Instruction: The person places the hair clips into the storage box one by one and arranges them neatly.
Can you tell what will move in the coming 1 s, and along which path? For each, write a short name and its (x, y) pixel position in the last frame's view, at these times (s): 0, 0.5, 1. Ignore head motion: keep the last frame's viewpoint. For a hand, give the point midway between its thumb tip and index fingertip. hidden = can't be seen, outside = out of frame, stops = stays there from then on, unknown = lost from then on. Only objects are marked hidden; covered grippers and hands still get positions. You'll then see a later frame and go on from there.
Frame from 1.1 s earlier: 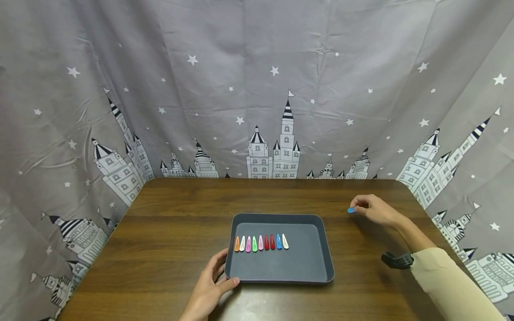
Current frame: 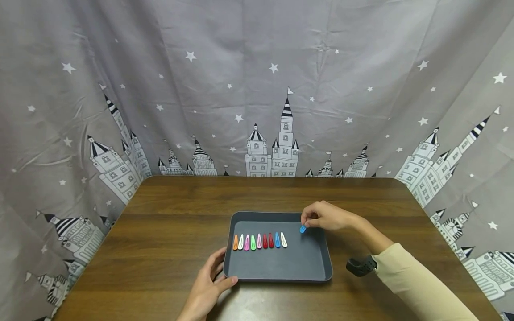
blue hair clip: (303, 229) (294, 243) (291, 243)
right hand: (294, 225) (285, 238) (279, 239)

